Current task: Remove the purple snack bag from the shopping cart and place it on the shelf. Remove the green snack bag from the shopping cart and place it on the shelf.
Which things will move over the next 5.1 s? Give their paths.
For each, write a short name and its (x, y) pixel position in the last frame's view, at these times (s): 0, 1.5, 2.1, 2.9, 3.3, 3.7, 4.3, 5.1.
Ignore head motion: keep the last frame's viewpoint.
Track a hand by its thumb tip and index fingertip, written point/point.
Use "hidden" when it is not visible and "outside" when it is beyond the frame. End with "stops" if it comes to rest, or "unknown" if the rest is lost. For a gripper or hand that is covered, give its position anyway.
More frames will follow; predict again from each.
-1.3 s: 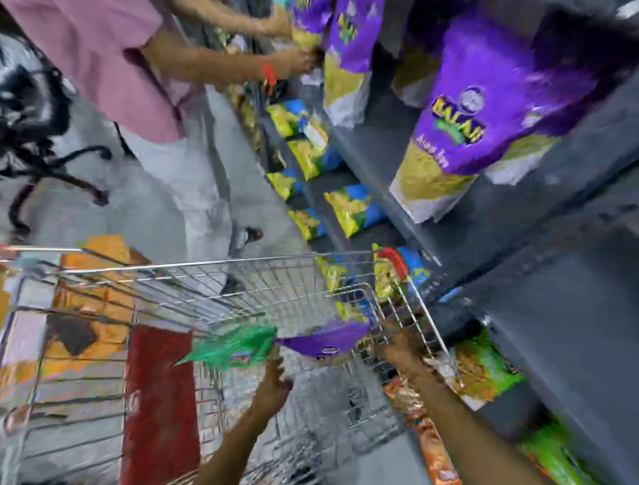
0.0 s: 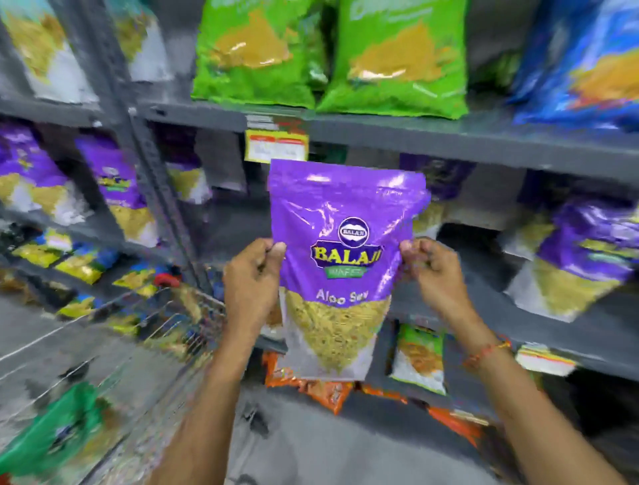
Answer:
purple Balaji Aloo Sev bag: (339, 270) (436, 229) (441, 223) stops
green Balaji Ratlami Sev bag: (58, 435) (58, 435) (58, 435) (64, 424) (71, 381) (150, 269) (344, 258) (317, 213)
left hand: (280, 243)/(286, 251) (404, 198)/(403, 210) (288, 252)/(285, 248) (27, 472)/(31, 473) (24, 394)/(35, 408) (97, 254)/(101, 269) (293, 211)/(277, 233) (285, 185)/(287, 192)
right hand: (399, 247)/(396, 257) (484, 215)/(479, 211) (381, 253)/(382, 254) (93, 399)/(98, 385) (103, 356)/(110, 356) (198, 253)/(193, 257) (415, 222)/(425, 253) (360, 192)/(354, 200)

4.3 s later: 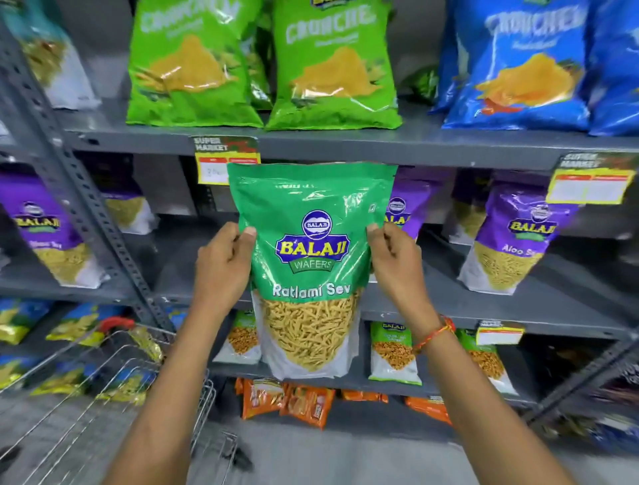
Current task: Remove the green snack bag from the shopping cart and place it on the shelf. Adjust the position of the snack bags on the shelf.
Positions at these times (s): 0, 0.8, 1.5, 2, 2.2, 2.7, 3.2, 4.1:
purple Balaji Aloo Sev bag: (401, 215) (401, 215) (401, 215) (383, 231) stops
green Balaji Ratlami Sev bag: (310, 268) (269, 220) (247, 217) (252, 223) (254, 225) (254, 229) (256, 223) (256, 223)
left hand: (253, 229)/(239, 254) (237, 204)/(240, 212) (216, 204)/(221, 208) (243, 238)/(234, 227) (245, 237)/(238, 228) (245, 244)/(241, 232) (329, 262)/(317, 249) (372, 255)/(362, 240)
right hand: (371, 224)/(384, 251) (313, 203)/(309, 212) (286, 201)/(289, 199) (383, 249)/(409, 234) (378, 249)/(399, 235) (378, 252)/(399, 238) (469, 266)/(481, 276) (504, 260)/(523, 247)

